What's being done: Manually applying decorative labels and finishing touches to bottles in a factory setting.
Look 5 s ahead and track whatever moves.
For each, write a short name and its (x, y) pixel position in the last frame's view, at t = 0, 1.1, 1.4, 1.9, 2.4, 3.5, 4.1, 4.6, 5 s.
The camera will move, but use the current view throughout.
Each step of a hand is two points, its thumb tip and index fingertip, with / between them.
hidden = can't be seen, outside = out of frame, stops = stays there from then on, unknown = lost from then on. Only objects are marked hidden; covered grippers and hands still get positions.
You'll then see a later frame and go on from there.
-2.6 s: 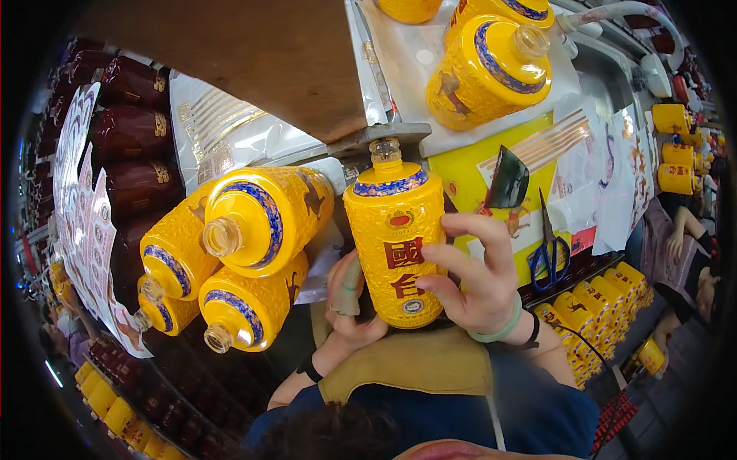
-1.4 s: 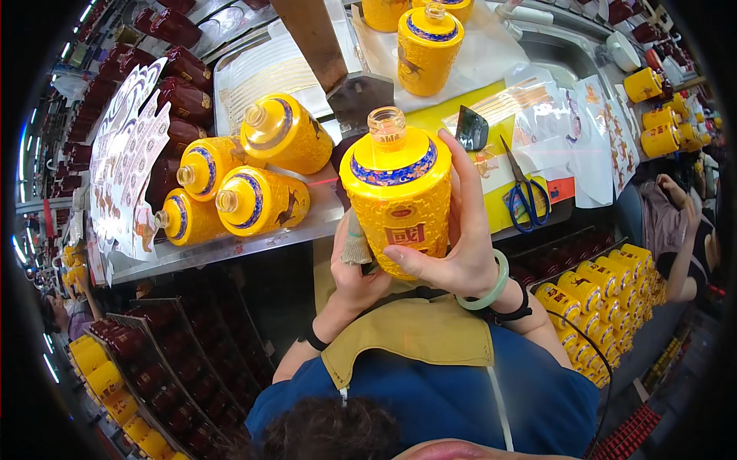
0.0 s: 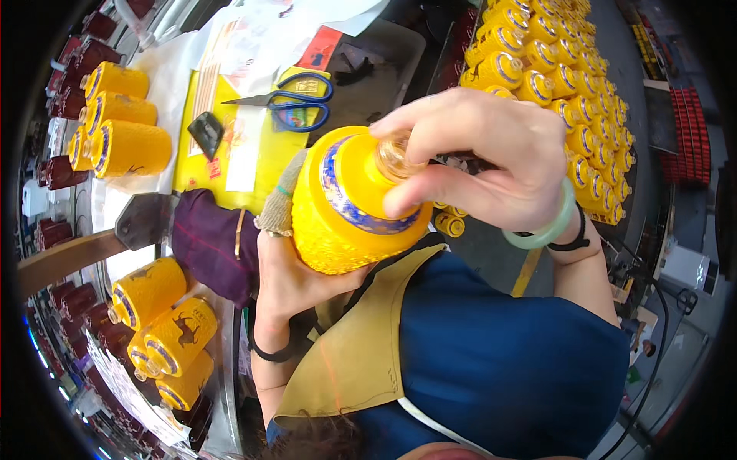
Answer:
yellow decorated bottle: (355, 201) (416, 189) (411, 185) hidden hidden hidden hidden hidden hidden
yellow decorated bottle: (130, 149) (130, 149) (130, 149) (130, 149) (114, 191) (195, 243) (200, 230) (205, 233) (203, 238)
left hand: (369, 258)/(313, 171) (312, 323)/(284, 303) (320, 307)/(292, 288) (290, 303)/(257, 286) (217, 286)/(157, 282) (173, 265)/(174, 245) (235, 258)/(176, 274) (236, 258)/(173, 274) (234, 264)/(179, 279)
right hand: (400, 199)/(414, 151) (417, 193)/(420, 194) (409, 183)/(409, 181) (111, 142)/(100, 123) (85, 188)/(83, 173) (159, 242)/(149, 209) (187, 226)/(171, 198) (193, 226)/(177, 198) (188, 245)/(159, 239)

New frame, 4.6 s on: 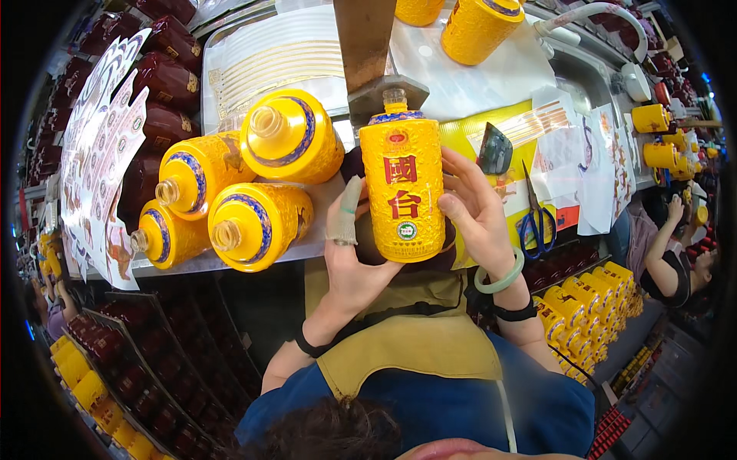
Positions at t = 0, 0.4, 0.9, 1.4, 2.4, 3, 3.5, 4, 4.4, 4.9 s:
yellow decorated bottle: (403, 186) (403, 191) (405, 194) (402, 186) (400, 175) (403, 184) (448, 236) (484, 264) (489, 259) (416, 217)
left hand: (414, 247)/(356, 178) (411, 251)/(361, 193) (411, 254)/(364, 193) (416, 244)/(348, 173) (421, 240)/(355, 166) (420, 261)/(356, 178) (445, 323)/(418, 227) (472, 344)/(443, 246) (475, 344)/(446, 233) (428, 275)/(379, 228)
right hand: (441, 199)/(445, 152) (425, 205)/(422, 167) (423, 207)/(420, 165) (442, 165)/(449, 116) (433, 140)/(422, 109) (443, 115)/(425, 118) (528, 166)/(494, 144) (552, 215)/(538, 198) (563, 205)/(548, 182) (432, 186)/(445, 117)

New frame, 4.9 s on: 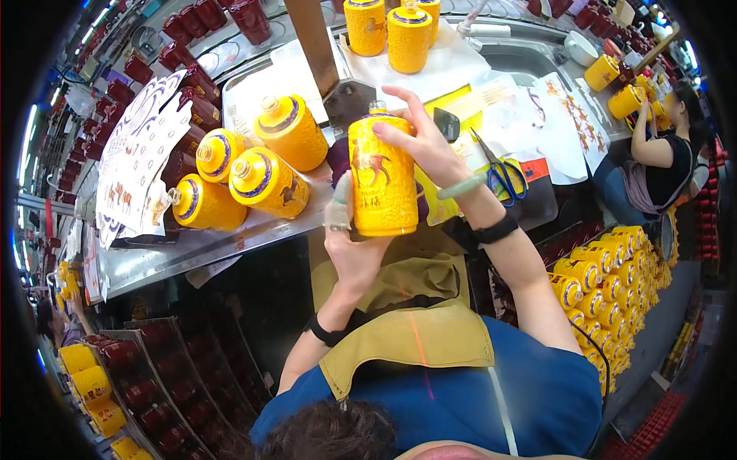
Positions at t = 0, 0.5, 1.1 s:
yellow decorated bottle: (382, 175) (394, 196) (403, 218)
left hand: (402, 221)/(350, 178) (395, 248)/(355, 189) (408, 269)/(411, 223)
right hand: (375, 130)/(383, 98) (415, 103)/(391, 106) (390, 126)/(402, 134)

